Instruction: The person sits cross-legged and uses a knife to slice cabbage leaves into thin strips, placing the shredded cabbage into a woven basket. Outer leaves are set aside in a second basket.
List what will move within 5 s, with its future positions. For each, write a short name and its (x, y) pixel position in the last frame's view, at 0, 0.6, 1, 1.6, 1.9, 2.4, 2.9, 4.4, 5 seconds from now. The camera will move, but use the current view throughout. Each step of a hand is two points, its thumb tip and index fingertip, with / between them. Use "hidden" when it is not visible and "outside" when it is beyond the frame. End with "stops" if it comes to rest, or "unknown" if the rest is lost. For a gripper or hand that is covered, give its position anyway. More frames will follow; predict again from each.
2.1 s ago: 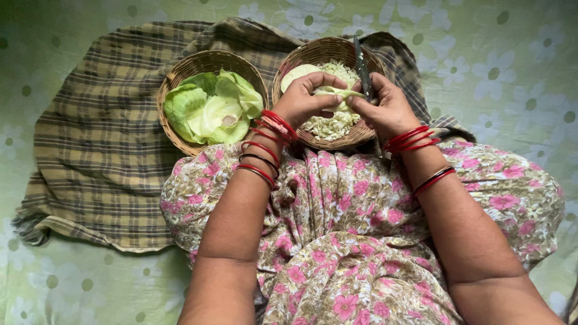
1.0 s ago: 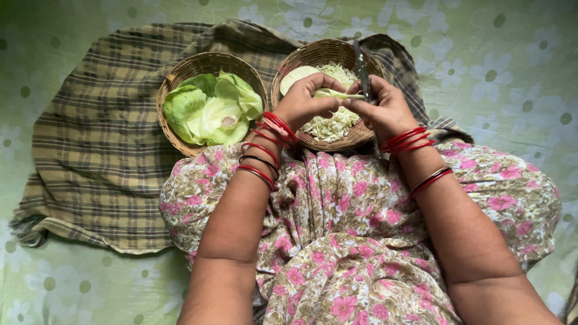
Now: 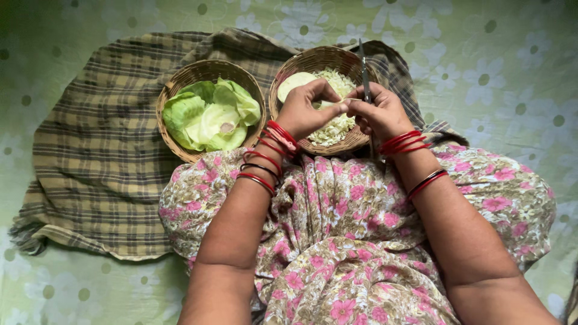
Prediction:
small kitchen knife: (368, 94) (362, 92) (355, 90) (348, 87) (352, 87) (349, 86) (356, 84) (350, 85) (344, 88)
small piece of cabbage leaf: (338, 104) (334, 89) (337, 91) (335, 91) (338, 90) (337, 95) (335, 89) (340, 93) (334, 93)
left hand: (343, 109)/(335, 103) (327, 91)/(320, 88) (331, 96)/(334, 86) (329, 94)/(330, 85) (329, 92)/(332, 83) (333, 98)/(336, 87) (328, 91)/(332, 81) (334, 97)/(338, 89) (334, 97)/(337, 86)
right hand: (350, 102)/(353, 97) (356, 87)/(357, 59) (349, 93)/(347, 60) (351, 92)/(340, 75) (344, 96)/(345, 65) (349, 93)/(342, 74) (356, 90)/(346, 70) (342, 95)/(344, 64) (346, 96)/(336, 79)

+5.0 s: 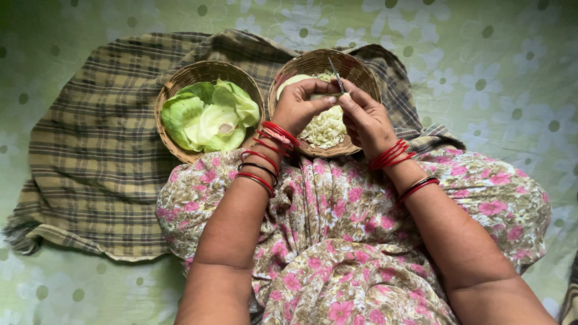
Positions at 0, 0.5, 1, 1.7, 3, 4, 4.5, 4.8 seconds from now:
small piece of cabbage leaf: (333, 97) (340, 92) (339, 96) (336, 94) (323, 94) (329, 95) (321, 96) (320, 98)
left hand: (333, 101)/(335, 90) (330, 97)/(333, 89) (334, 101)/(339, 92) (331, 101)/(332, 91) (318, 92)/(319, 82) (328, 98)/(330, 88) (329, 100)/(324, 82) (329, 102)/(321, 79)
right hand: (345, 99)/(335, 82) (343, 98)/(346, 66) (345, 97)/(343, 74) (339, 97)/(343, 65) (346, 96)/(335, 79) (343, 98)/(333, 78) (336, 102)/(340, 67) (336, 103)/(336, 71)

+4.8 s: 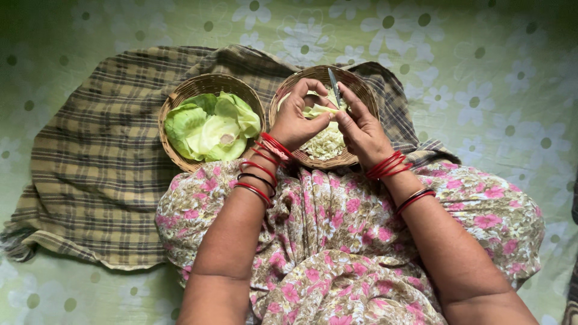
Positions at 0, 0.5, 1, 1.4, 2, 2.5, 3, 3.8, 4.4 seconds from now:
small kitchen knife: (340, 105) (335, 114) (361, 112) (349, 108) (338, 103) (331, 106) (336, 103) (324, 106) (325, 108)
small piece of cabbage leaf: (322, 110) (314, 119) (312, 125) (307, 117) (320, 118) (320, 118) (321, 111) (317, 113) (316, 118)
left hand: (331, 114)/(324, 93) (319, 120)/(306, 104) (319, 133)/(290, 89) (315, 122)/(304, 96) (320, 127)/(322, 110) (319, 126)/(320, 112) (311, 118)/(312, 104) (316, 120)/(317, 106) (318, 124)/(316, 111)
right hand: (338, 116)/(339, 85) (342, 128)/(333, 104) (353, 123)/(364, 92) (343, 124)/(348, 91) (336, 119)/(337, 86) (334, 119)/(326, 95) (333, 120)/(333, 89) (332, 115)/(321, 99) (326, 124)/(325, 94)

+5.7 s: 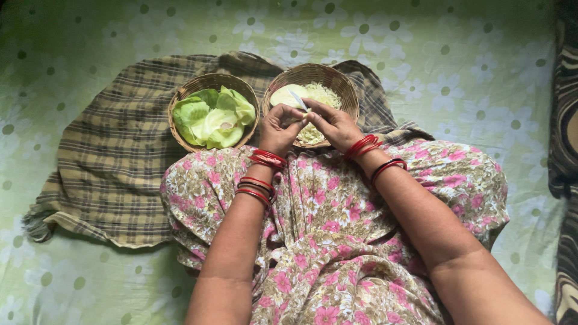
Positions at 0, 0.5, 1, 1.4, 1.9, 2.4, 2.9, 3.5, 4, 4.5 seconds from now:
small kitchen knife: (305, 108) (313, 95) (310, 99) (314, 97) (309, 102) (311, 100) (313, 97) (303, 107) (313, 99) (315, 97)
left hand: (306, 120)/(300, 116) (299, 116)/(293, 110) (306, 122)/(300, 116) (304, 120)/(298, 115) (305, 122)/(301, 117) (307, 121)/(301, 117) (289, 105)/(298, 106) (300, 122)/(302, 115) stops
right hand: (310, 118)/(305, 100) (312, 112)/(311, 84) (314, 112)/(308, 94) (313, 113)/(312, 88) (312, 112)/(304, 94) (309, 116)/(309, 86) (317, 112)/(312, 89) (308, 130)/(304, 97) (312, 120)/(312, 90) (314, 122)/(315, 89)

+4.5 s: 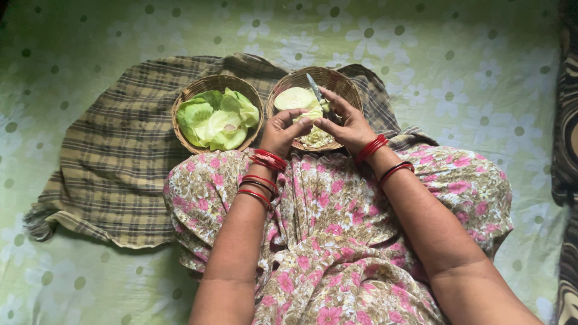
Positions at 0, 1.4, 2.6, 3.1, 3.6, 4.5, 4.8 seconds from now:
small kitchen knife: (320, 98) (324, 99) (336, 99) (333, 109) (335, 101) (328, 101) (322, 102)
small piece of cabbage leaf: (312, 115) (314, 118) (300, 115) (299, 115) (298, 115) (307, 115) (311, 114)
left hand: (305, 119)/(308, 112) (317, 132)/(317, 115) (305, 115)/(306, 113) (302, 114)/(304, 113) (301, 115)/(302, 111) (306, 116)/(306, 110) (308, 119)/(308, 112)
right hand: (318, 123)/(320, 90) (325, 116)/(326, 112) (339, 111)/(339, 87) (329, 120)/(332, 98) (334, 111)/(335, 90) (321, 117)/(325, 84) (317, 120)/(321, 88)

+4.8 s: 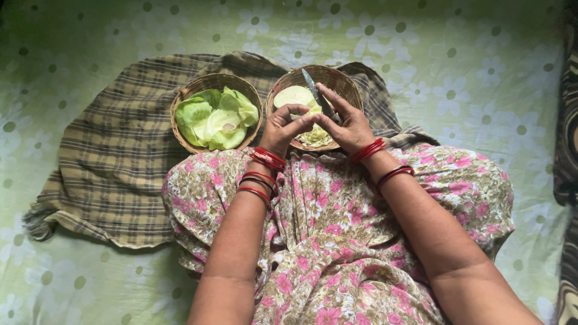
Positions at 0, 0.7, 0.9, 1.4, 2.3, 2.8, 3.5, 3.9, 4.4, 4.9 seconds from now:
small kitchen knife: (321, 100) (313, 108) (312, 105) (316, 98) (311, 109) (322, 97) (330, 102) (329, 102) (318, 107) (316, 113)
small piece of cabbage leaf: (310, 112) (310, 113) (306, 110) (312, 110) (309, 114) (314, 109) (324, 115) stops
left hand: (307, 118)/(307, 110) (308, 119)/(309, 114) (301, 114)/(301, 108) (307, 120)/(308, 113) (310, 119)/(310, 116) (304, 115)/(304, 107) (321, 121)/(320, 115) (321, 120)/(320, 115) (318, 118)/(316, 116) (319, 117)/(318, 120)
right hand: (316, 119)/(320, 86) (317, 117)/(312, 100) (319, 116)/(313, 103) (317, 119)/(318, 89) (319, 116)/(311, 105) (321, 113)/(320, 87) (321, 128)/(339, 115) (322, 127)/(339, 115) (320, 127)/(335, 120) (319, 125)/(333, 123)

